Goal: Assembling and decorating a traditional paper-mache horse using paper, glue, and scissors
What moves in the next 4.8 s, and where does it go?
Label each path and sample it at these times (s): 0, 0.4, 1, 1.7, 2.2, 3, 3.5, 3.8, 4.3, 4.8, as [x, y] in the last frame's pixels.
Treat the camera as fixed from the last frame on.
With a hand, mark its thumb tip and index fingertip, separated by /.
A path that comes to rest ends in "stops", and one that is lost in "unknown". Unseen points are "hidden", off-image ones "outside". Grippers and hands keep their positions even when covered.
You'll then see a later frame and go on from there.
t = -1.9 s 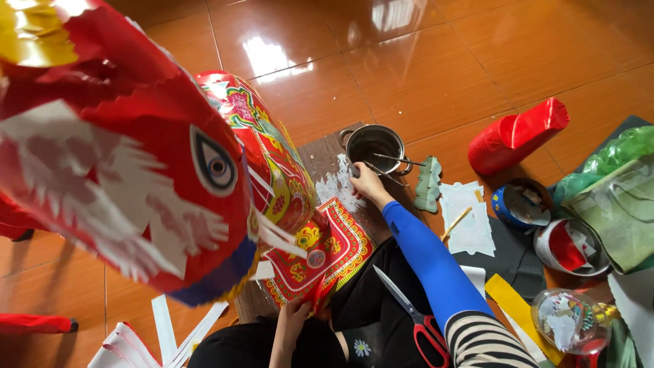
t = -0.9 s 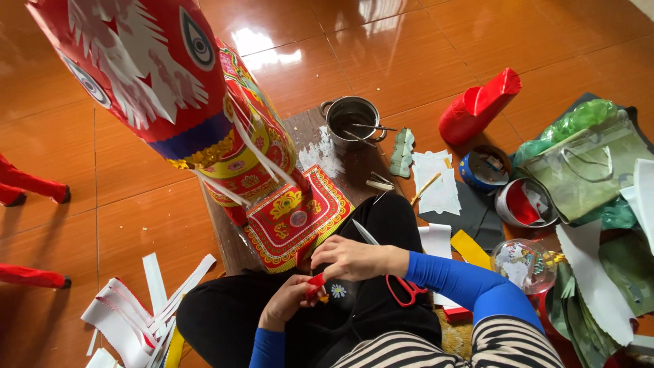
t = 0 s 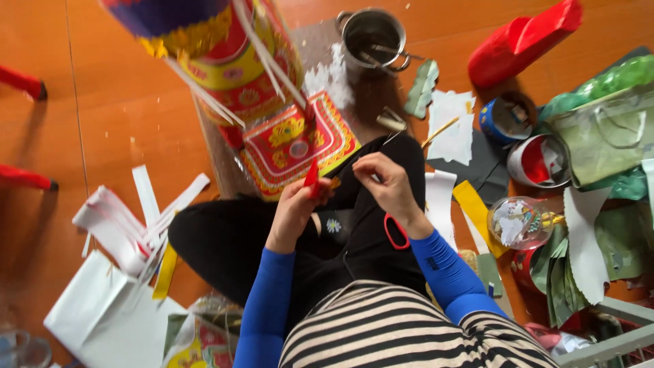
red paper horse ear: [312, 177] [317, 170] [315, 176] [314, 178] [311, 182] [316, 179] [330, 181] [330, 182] [328, 186] [327, 188]
left hand: [311, 189]/[325, 182] [319, 185]/[330, 178] [316, 191]/[327, 186] [322, 189]/[332, 181] [322, 191]/[331, 183] [310, 190]/[314, 179] [318, 198]/[325, 186] [325, 191]/[328, 187] [320, 195]/[324, 191] [322, 196]/[327, 194]
right hand: [353, 174]/[353, 171] [346, 178]/[343, 170] [342, 184]/[339, 162] [325, 193]/[325, 172] [327, 188]/[327, 181] [334, 187]/[339, 152] [328, 186]/[332, 142] [331, 187]/[330, 143] [328, 186]/[331, 141] [326, 187]/[326, 144]

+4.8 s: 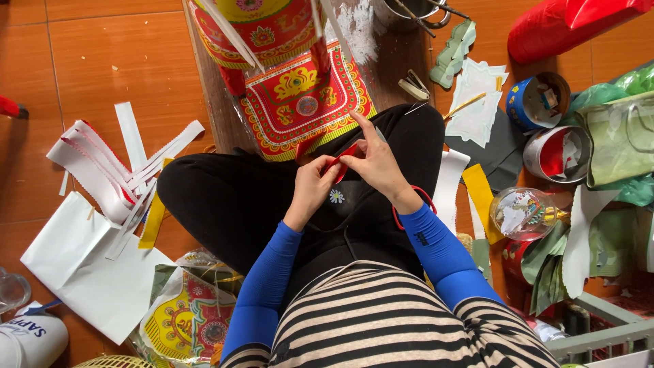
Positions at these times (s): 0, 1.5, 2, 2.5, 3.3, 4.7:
red paper horse ear: [344, 159] [291, 121] [303, 124] [312, 125] stops
red-handled scissors: [411, 201] [410, 177] [437, 200] [431, 242] hidden hidden
wooden glue stick: [415, 18] [415, 18] [415, 18] [415, 18] [413, 14] [427, 9]
left hand: [337, 167]/[343, 166] [290, 145]/[306, 129] [307, 151]/[311, 145] stops
right hand: [344, 159]/[351, 110] [386, 159]/[400, 128] [432, 169]/[429, 152] [424, 247]/[428, 245] [420, 29]/[419, 26] [421, 52]/[425, 40]

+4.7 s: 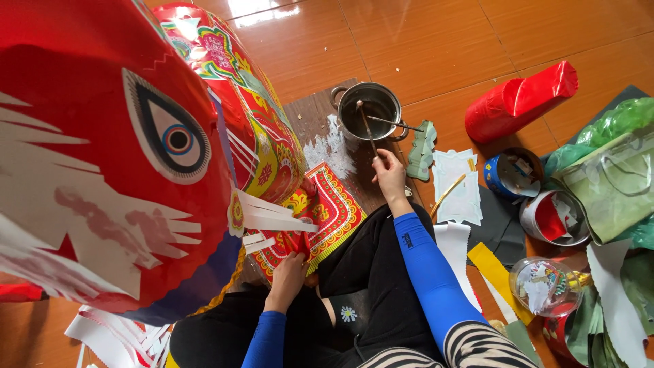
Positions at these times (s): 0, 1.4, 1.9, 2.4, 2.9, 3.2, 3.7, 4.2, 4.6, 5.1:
red paper horse ear: [301, 243] [301, 245] [304, 246] [301, 246] [286, 235] [273, 238] [256, 256] [265, 260] [270, 262] [264, 265]
wooden glue stick: [368, 130] [369, 130] [367, 132] [364, 132] [359, 169] [326, 235] [315, 269] [318, 264] [315, 273] [318, 265]
left hand: [308, 266]/[303, 262] [308, 267]/[303, 264] [308, 268]/[303, 265] [308, 269]/[303, 265] [304, 249]/[300, 249] [283, 246]/[288, 244] [274, 263]/[279, 256] [266, 273]/[276, 277] [269, 278]/[278, 284] [265, 280]/[273, 287]
right hand: [376, 159]/[376, 150] [377, 161]/[374, 151] [372, 160]/[374, 151] [373, 161]/[373, 155] [379, 198]/[372, 193] [367, 253]/[354, 244] [362, 278]/[348, 271] [367, 268]/[351, 263] [360, 262]/[349, 264] [361, 265]/[349, 262]

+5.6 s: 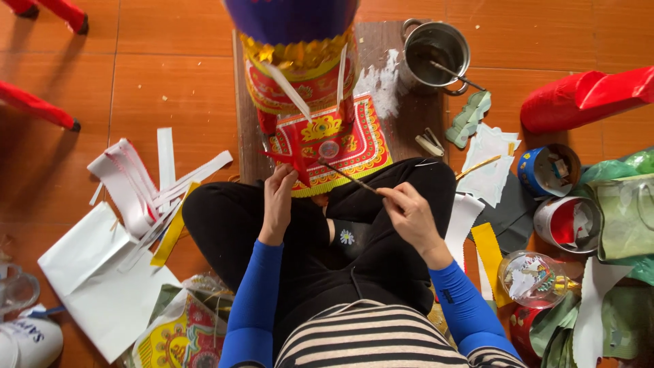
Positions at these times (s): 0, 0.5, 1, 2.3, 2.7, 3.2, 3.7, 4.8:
red paper horse ear: [299, 164] [300, 158] [308, 158] [350, 152] [359, 147] outside hidden outside
red paper horse ear: [280, 157] [276, 150] [289, 149] [325, 150] [301, 151] [48, 17] hidden hidden
wooden glue stick: [350, 178] [343, 181] [404, 144] [476, 100] stops
left hand: [294, 171]/[297, 182] [304, 165]/[304, 166] [306, 166]/[309, 168] [332, 177]/[329, 176] [310, 177]/[318, 161] [101, 38]/outside unknown
right hand: [384, 200]/[377, 190] [374, 201]/[367, 192] [404, 172]/[400, 162] [340, 180]/[337, 172] [353, 161]/[348, 157] outside unknown

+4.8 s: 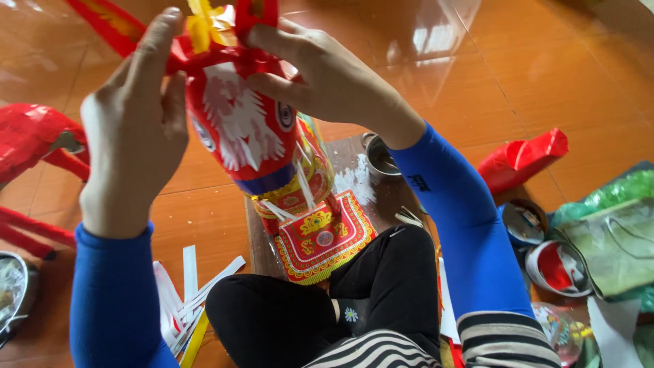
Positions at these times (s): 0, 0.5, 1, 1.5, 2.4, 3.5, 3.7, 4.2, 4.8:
red paper horse ear: [255, 15] outside [256, 8] [258, 26] [258, 33] hidden hidden hidden hidden
red paper horse ear: [110, 22] [135, 29] [129, 37] [149, 49] [150, 52] hidden hidden hidden hidden
left hand: [174, 73]/[165, 14] [204, 96]/[204, 38] [198, 97]/[194, 46] [204, 96]/[200, 49] [184, 67]/[183, 27] unknown
right hand: [251, 79]/[247, 50] [253, 77]/[240, 47] [279, 76]/[252, 64] [287, 76]/[274, 76] [271, 88]/[264, 68] [405, 165]/[407, 162] [465, 235]/[467, 237] [456, 319]/[455, 319] [454, 314]/[452, 314]

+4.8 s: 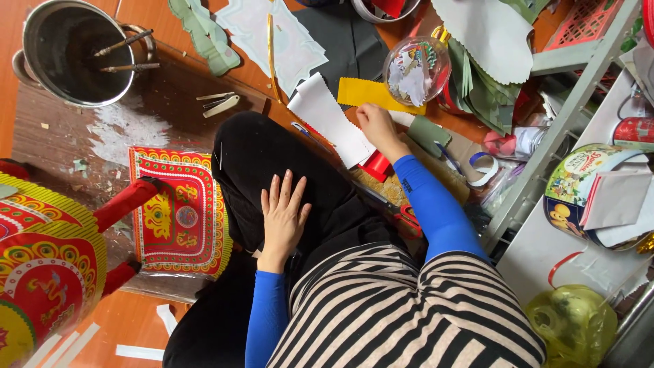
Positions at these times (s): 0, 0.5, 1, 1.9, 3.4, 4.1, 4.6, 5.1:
small pink paper flower: hidden hidden hidden hidden hidden [275, 175] [277, 175] [279, 162]
left hand: [312, 204]/[305, 177] [308, 211]/[301, 185] [309, 211]/[302, 184] [316, 212]/[307, 187] [319, 204]/[309, 180] [274, 173]/[271, 161] [278, 173]/[271, 161] [282, 172]/[262, 159]
right hand: [358, 112]/[356, 113] outside outside [405, 21]/[394, 17] [398, 8]/[407, 1] [284, 175]/[280, 173] [287, 181]/[286, 180] [284, 172]/[287, 171]

